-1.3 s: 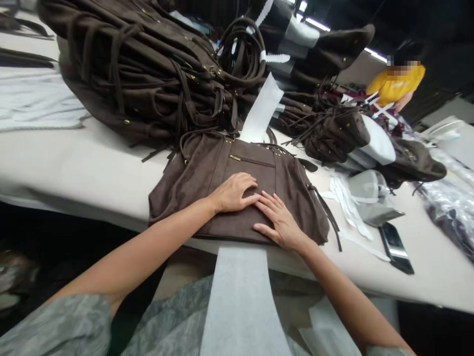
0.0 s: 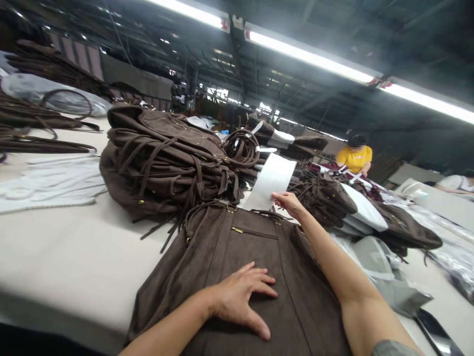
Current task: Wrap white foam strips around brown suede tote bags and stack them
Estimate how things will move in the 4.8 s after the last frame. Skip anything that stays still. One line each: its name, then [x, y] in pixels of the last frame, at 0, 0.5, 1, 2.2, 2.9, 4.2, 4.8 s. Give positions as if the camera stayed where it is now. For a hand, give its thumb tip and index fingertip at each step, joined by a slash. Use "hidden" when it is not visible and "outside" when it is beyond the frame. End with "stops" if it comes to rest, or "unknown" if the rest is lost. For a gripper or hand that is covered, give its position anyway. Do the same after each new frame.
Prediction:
white foam strip: [270, 183] [263, 250] [270, 282] [264, 296] [256, 296] [265, 293] [264, 291]
left hand: [271, 352]/[281, 299] [253, 260]/[252, 235] [262, 311]/[281, 311] [244, 332]/[247, 352] [237, 337]/[257, 340] [259, 300]/[254, 304] [266, 286]/[251, 304]
right hand: [271, 195]/[273, 200] [270, 274]/[266, 269] [315, 341]/[303, 308] [280, 312]/[284, 332] [275, 288]/[284, 312] [272, 288]/[276, 293] [283, 295]/[286, 308]

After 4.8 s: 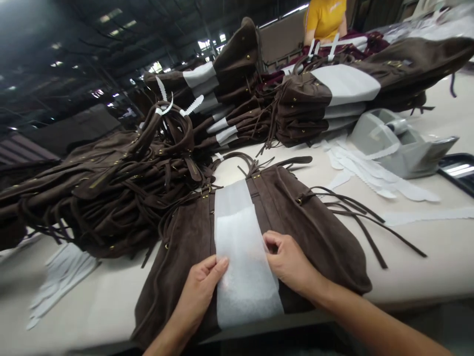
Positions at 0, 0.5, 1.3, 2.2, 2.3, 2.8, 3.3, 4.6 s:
white foam strip: [242, 254] [243, 248] [241, 252] [239, 251] [236, 253] [224, 259] [240, 251] [244, 242]
left hand: [230, 258]/[230, 274] [226, 246]/[222, 263] [224, 251]/[226, 267] [219, 249]/[221, 266] [219, 250]/[222, 266] [204, 251]/[220, 252] [226, 258]/[232, 252] [226, 245]/[215, 228]

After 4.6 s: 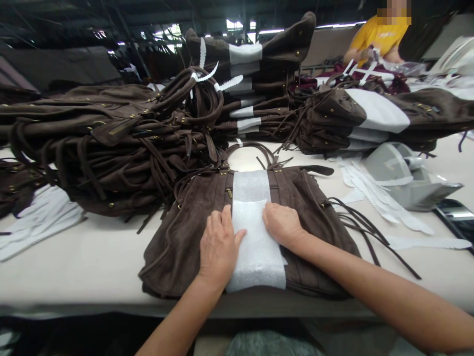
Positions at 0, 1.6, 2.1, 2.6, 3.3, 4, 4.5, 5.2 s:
white foam strip: [255, 230] hidden hidden [254, 210] [252, 229] [251, 230] [250, 230] hidden
piece of clear tape: hidden hidden [456, 177] [447, 207] [259, 199] [258, 203] stops
right hand: [265, 210]/[267, 214] [424, 170]/[426, 175] [469, 174]/[463, 184] [449, 204]/[449, 215] [262, 193]/[262, 196] [262, 198]/[262, 198] [261, 201]/[263, 197] [261, 204]/[269, 209]

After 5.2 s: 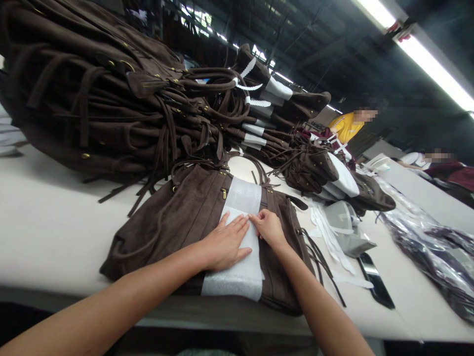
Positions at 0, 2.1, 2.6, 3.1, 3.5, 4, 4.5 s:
white foam strip: hidden hidden hidden [242, 216] [238, 238] [237, 239] [238, 231]
piece of clear tape: hidden [385, 230] [375, 252] [373, 247] [271, 210] [244, 213] [241, 212]
right hand: [250, 216]/[256, 223] [393, 227]/[387, 234] [375, 250]/[369, 256] [378, 245]/[369, 247] [278, 209]/[275, 210] [244, 209]/[247, 211] [242, 214]/[241, 213]

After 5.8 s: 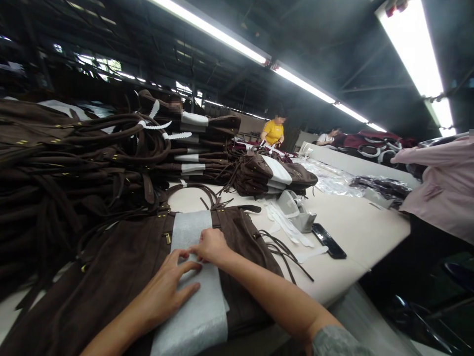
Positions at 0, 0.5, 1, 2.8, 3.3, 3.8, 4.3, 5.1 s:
piece of clear tape: hidden hidden hidden hidden [309, 207] [313, 224] [231, 246] [178, 255]
right hand: [188, 252]/[197, 251] [189, 254]/[199, 254] [201, 256]/[200, 254] [308, 203]/[310, 209] [312, 207]/[312, 210] [314, 226]/[315, 231] [234, 242]/[234, 241] [180, 250]/[180, 254]

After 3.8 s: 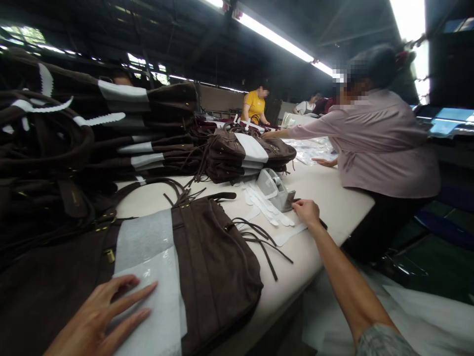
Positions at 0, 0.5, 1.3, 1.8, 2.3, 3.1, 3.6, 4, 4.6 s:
piece of clear tape: [293, 203] [181, 259] [123, 279] [121, 279] [126, 275] [129, 273] [126, 276] stops
right hand: [293, 206]/[295, 210] [181, 256]/[189, 250] [126, 271]/[122, 278] [124, 275]/[122, 283] [129, 272]/[145, 267] [127, 285]/[133, 270] [120, 292]/[131, 259] [136, 306]/[129, 292] [148, 324]/[156, 284]

